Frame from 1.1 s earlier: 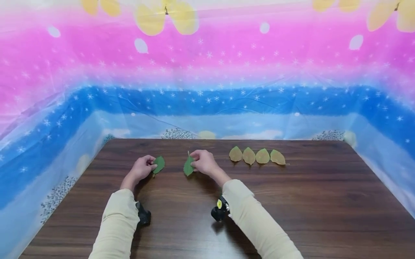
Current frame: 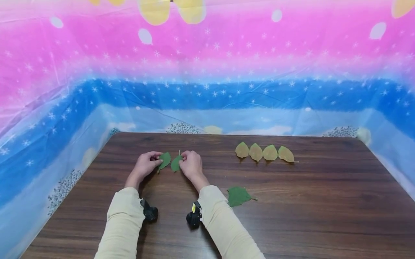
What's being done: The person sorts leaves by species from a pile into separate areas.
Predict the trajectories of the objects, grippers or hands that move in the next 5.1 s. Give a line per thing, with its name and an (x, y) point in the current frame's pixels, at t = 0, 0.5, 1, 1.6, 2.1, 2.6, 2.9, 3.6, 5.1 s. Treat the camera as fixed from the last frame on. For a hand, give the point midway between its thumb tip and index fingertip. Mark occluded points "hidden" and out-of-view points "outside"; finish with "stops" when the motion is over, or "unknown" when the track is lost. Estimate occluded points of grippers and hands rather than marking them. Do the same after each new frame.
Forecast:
left hand: (161, 156) (160, 156) (161, 157) (160, 154) (159, 152) (157, 150) (157, 149) (204, 166) (230, 188)
right hand: (180, 157) (180, 156) (180, 150) (205, 159) (238, 190) (237, 201) (237, 201) unknown

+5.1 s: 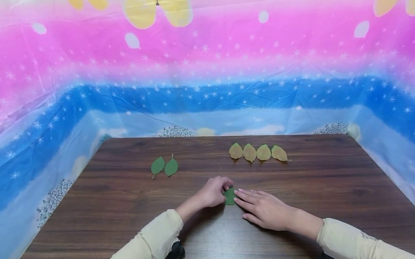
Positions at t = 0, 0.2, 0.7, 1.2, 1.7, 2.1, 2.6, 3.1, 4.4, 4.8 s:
green leaf: (230, 197) (229, 197) (225, 194) (206, 185) (195, 168) (189, 155) (187, 160) (184, 163) stops
green leaf: (231, 196) (231, 196) (231, 196) (231, 196) (231, 196) (231, 196) (231, 196) (229, 197) (239, 193) (240, 191)
left hand: (224, 189) (226, 190) (219, 186) (201, 179) (189, 165) (184, 153) (182, 157) (179, 161) stops

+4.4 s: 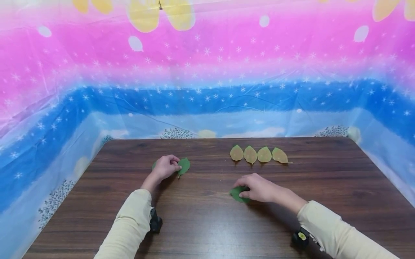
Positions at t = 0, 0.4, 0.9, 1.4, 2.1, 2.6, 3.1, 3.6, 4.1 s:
green leaf: (240, 194) (241, 192) (226, 179) (211, 175) (197, 167) stops
right hand: (231, 189) (231, 185) (223, 173) (209, 168) (196, 162) stops

